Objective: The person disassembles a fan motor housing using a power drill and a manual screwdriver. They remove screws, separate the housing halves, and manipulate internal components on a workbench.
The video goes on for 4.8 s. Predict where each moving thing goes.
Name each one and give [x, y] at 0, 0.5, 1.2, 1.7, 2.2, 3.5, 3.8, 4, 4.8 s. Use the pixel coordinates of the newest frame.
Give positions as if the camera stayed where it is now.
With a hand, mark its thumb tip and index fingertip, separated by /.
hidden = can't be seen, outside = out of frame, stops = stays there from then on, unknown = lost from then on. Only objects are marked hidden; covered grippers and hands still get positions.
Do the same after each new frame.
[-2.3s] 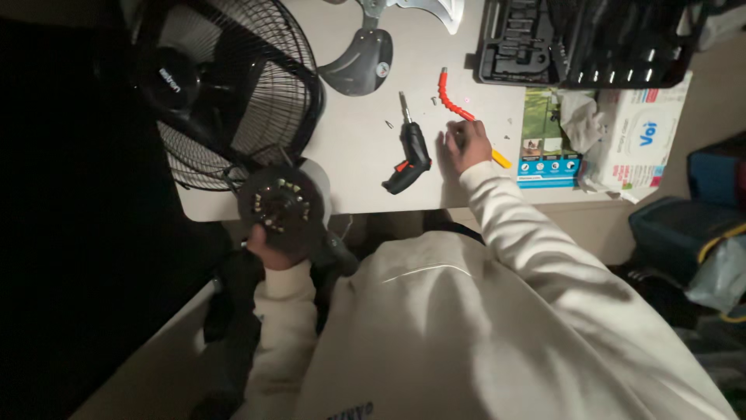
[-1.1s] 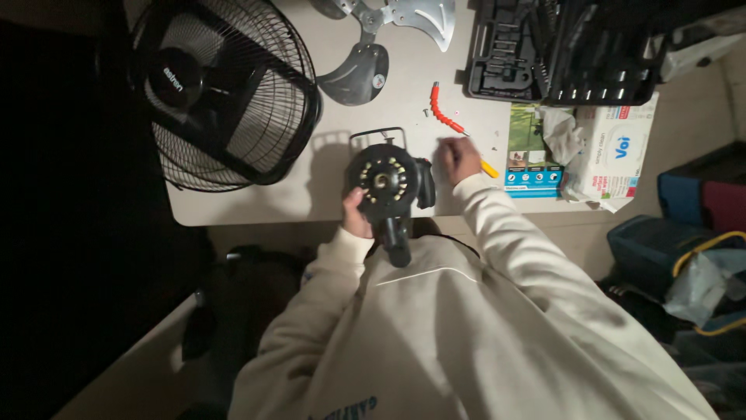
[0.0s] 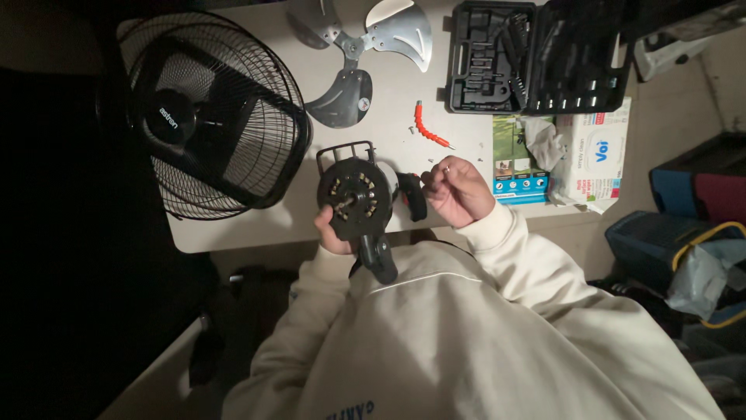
black fan motor housing: [354, 199] [342, 200] [333, 198] [354, 199] [377, 217] [368, 207] [337, 201] [347, 211] [341, 215]
black and orange power drill: [411, 190] [411, 190] [411, 190] [411, 190] [411, 190] [411, 190] [411, 190] [411, 190] [411, 169]
small metal screw: [445, 169] [421, 155] [446, 150] [464, 146] stops
left hand: [324, 207]/[356, 180] [310, 211]/[342, 180] [297, 206]/[324, 180] [312, 206]/[343, 183] [337, 223]/[355, 182] [344, 227]/[325, 183] [297, 225]/[312, 196] [303, 227]/[321, 196] [302, 224]/[318, 190]
right hand: [454, 167]/[443, 170] [424, 163]/[425, 157] [430, 156]/[431, 150] [456, 175]/[460, 173] [437, 195]/[423, 191] [457, 210]/[444, 213] [456, 164]/[460, 166] [452, 166]/[457, 164] [412, 185]/[430, 162]

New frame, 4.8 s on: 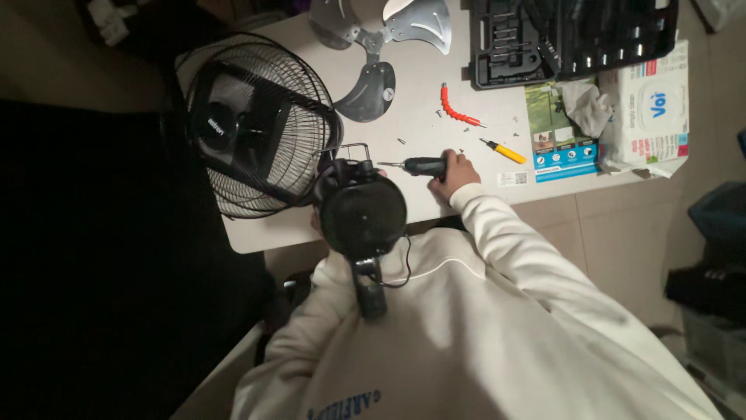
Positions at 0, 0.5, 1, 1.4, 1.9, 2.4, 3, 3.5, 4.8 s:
black fan motor housing: [361, 212] [361, 194] [360, 187] [363, 183] [361, 176] [350, 179] [355, 184] [349, 181] [346, 174]
black and orange power drill: [429, 167] [512, 195] [455, 268] [438, 277] [415, 303] [441, 260] [427, 286] [438, 268] [439, 233]
left hand: [325, 223]/[339, 191] [314, 212]/[326, 175] [309, 204]/[322, 164] [309, 201]/[323, 161] [313, 194]/[332, 165] [304, 202]/[318, 164] [307, 201]/[328, 164] [306, 203]/[322, 165] [304, 199]/[321, 165]
right hand: [432, 182]/[448, 157] [511, 206]/[551, 167] [515, 263]/[498, 224] [517, 275]/[480, 238] [499, 271]/[439, 263] [467, 281]/[513, 219] [450, 297]/[481, 231] [457, 284]/[488, 220] [467, 251]/[488, 191]

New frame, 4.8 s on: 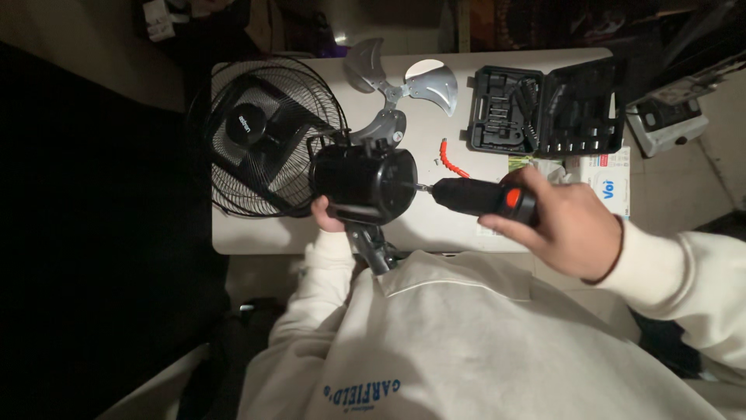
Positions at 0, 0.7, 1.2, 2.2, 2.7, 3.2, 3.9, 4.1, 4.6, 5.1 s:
black fan motor housing: [364, 183] [356, 186] [374, 191] [383, 195] [393, 194] [384, 200] [375, 206] [386, 204] [412, 202] [410, 204]
black and orange power drill: [483, 198] [508, 207] [477, 217] [415, 202] [462, 197] [478, 168] [415, 199] [422, 203] stops
yellow-handled screwdriver: [482, 201] [482, 201] [482, 201] [482, 201] [482, 201] [482, 201] [482, 201] [488, 198] [543, 206] [495, 216]
left hand: [322, 197]/[343, 172] [317, 210]/[336, 178] [330, 201]/[350, 174] [346, 188]/[373, 191] [354, 189]/[382, 181] [340, 196]/[364, 179] [337, 192]/[368, 169] [346, 191]/[378, 169] [356, 201]/[393, 174] [359, 203]/[397, 173]
right hand: [493, 230]/[513, 186] [511, 191]/[498, 209] [510, 232]/[478, 190] [431, 243]/[399, 197] [461, 250]/[444, 209] [464, 162]/[479, 150] [421, 205]/[425, 191] [489, 207]/[494, 200] [562, 219]/[554, 197] [525, 238]/[508, 215]

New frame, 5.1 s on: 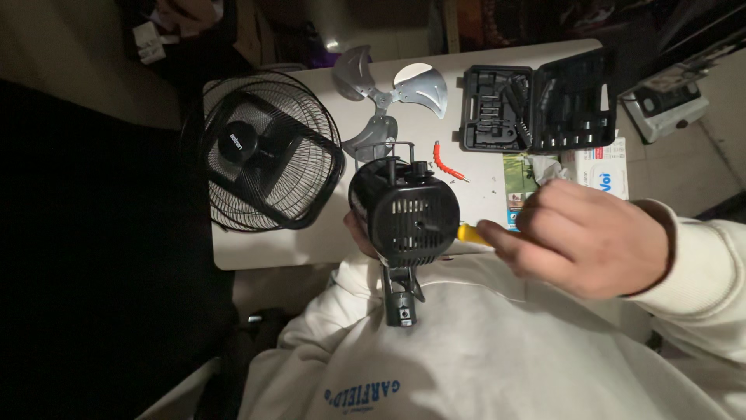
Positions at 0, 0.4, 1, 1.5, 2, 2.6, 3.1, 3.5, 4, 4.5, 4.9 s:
yellow-handled screwdriver: [469, 233] [449, 230] [457, 222] [467, 223] [470, 215] [478, 201] [499, 191] stops
left hand: [353, 214]/[389, 181] [351, 214]/[391, 180] [348, 207]/[381, 174] [348, 214]/[374, 181] [352, 217]/[378, 187] unknown
right hand: [509, 245]/[490, 225] [503, 253]/[473, 233] [481, 243]/[496, 222] [509, 257]/[496, 238] [485, 245]/[485, 230] [485, 209]/[477, 200] [456, 225]/[455, 214] [457, 212]/[458, 210] [440, 217]/[442, 215] [438, 203]/[436, 200] [432, 206]/[436, 205]

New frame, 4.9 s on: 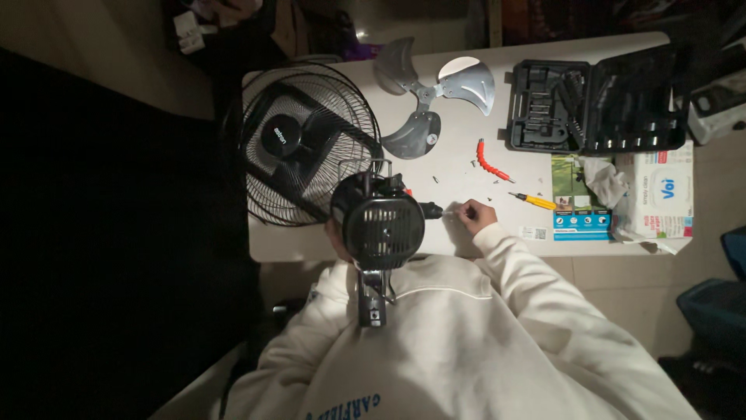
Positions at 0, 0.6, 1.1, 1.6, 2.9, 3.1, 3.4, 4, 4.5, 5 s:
black fan motor housing: hidden hidden hidden [398, 193] [432, 190] [435, 196] [441, 190] [448, 190] [446, 186] [442, 193]
black and orange power drill: [427, 210] [469, 206] [575, 195] [580, 240] [545, 260] [539, 288] [561, 257] [597, 259] [583, 320] [594, 282]
right hand: [455, 209]/[459, 208] [420, 222]/[419, 204] [515, 223]/[542, 168] [489, 260]/[516, 206] [446, 264]/[452, 231] [448, 277]/[457, 242] [455, 257]/[473, 216] [481, 226]/[508, 195] [470, 239]/[493, 233] [476, 237]/[495, 227]

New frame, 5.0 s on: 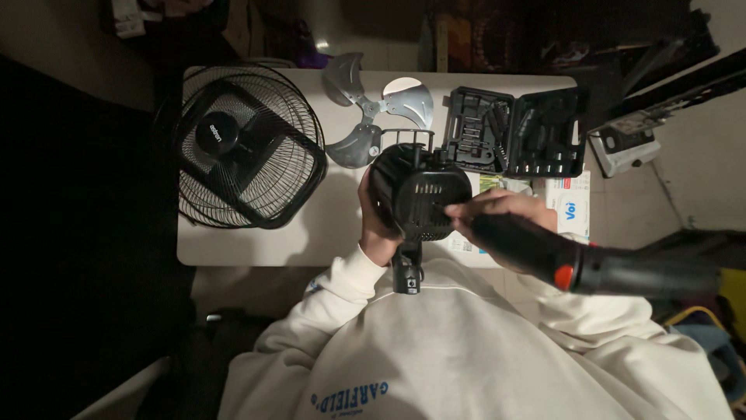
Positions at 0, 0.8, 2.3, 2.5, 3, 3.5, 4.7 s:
black fan motor housing: [420, 192] [414, 190] [409, 187] [409, 185] [404, 180] [402, 178] [396, 185]
black and orange power drill: [565, 262] [501, 327] [483, 344] [512, 331] [482, 328] [492, 312] [459, 341]
left hand: [421, 220]/[374, 168] [427, 222]/[368, 160] [415, 203]/[366, 158] [417, 204]/[364, 155] [413, 191]/[377, 143] [398, 178]/[383, 143] [381, 192]/[361, 161]
right hand: [460, 228]/[481, 217] [437, 237]/[464, 249] [449, 259]/[446, 243] [447, 250]/[454, 238] [431, 235]/[453, 237] [426, 223]/[444, 219] [442, 259]/[432, 243]

